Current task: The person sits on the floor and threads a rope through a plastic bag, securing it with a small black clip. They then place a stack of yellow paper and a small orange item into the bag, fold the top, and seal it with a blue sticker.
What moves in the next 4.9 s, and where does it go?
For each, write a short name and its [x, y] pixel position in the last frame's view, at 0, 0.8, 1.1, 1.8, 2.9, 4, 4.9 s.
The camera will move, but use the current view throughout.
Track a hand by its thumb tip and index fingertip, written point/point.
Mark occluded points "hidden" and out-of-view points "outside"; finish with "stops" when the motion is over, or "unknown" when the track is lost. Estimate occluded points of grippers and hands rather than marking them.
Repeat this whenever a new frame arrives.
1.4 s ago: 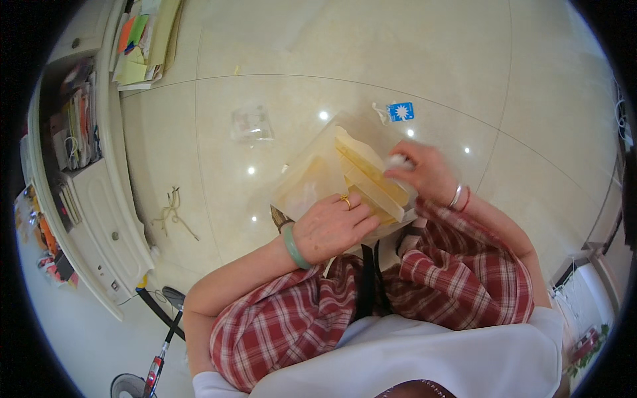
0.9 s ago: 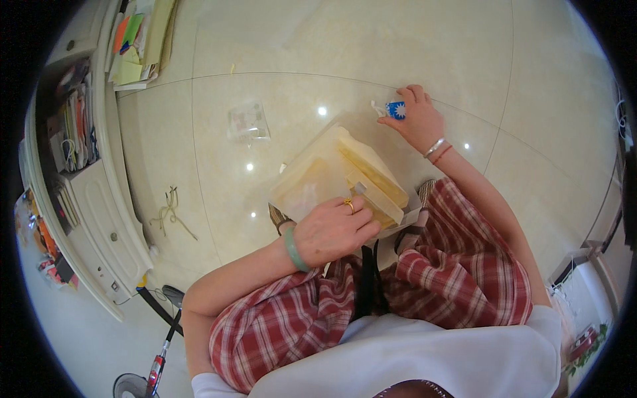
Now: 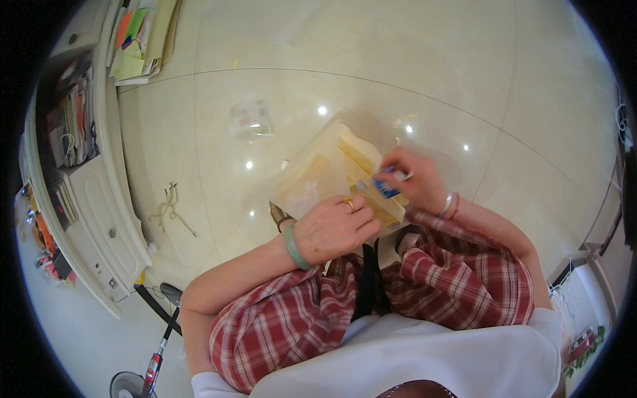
translucent plastic bag with yellow paper: [333, 177] [309, 187] [287, 201] [206, 203] [191, 218] [207, 211] [209, 211]
blue tag with white star: [386, 185] [299, 204] [278, 216] hidden [192, 231] [203, 228] [206, 227]
clear plastic wrapper: [250, 117] [250, 117] [250, 117] [250, 117] [250, 117] [255, 119] [261, 128]
left hand: [357, 235]/[376, 223] [286, 260]/[299, 250] [265, 253]/[270, 242] [215, 253]/[208, 254] [230, 254]/[226, 242] [234, 254]/[224, 251] [238, 255]/[230, 247]
right hand: [381, 177]/[382, 166] [399, 137]/[395, 111] [403, 146]/[399, 120] [387, 166]/[387, 163] [376, 158]/[371, 150] [268, 112]/[264, 106] [280, 129]/[276, 127]

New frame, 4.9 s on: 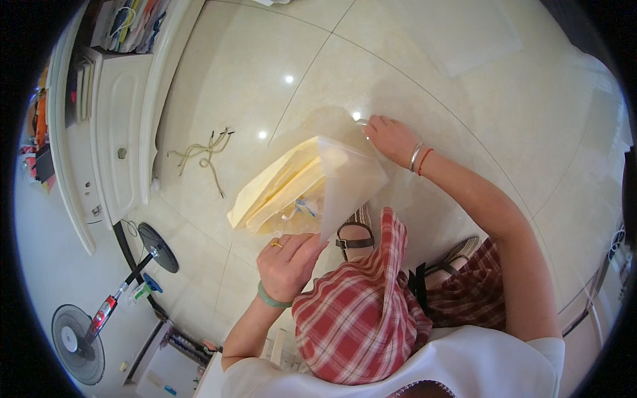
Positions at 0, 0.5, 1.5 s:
translucent plastic bag with yellow paper: [304, 189] [313, 181] [274, 170]
left hand: [319, 246]/[321, 237] [339, 260]/[344, 250] [293, 226]/[293, 221]
right hand: [375, 135]/[373, 131] [322, 235]/[311, 226] [383, 131]/[383, 120]

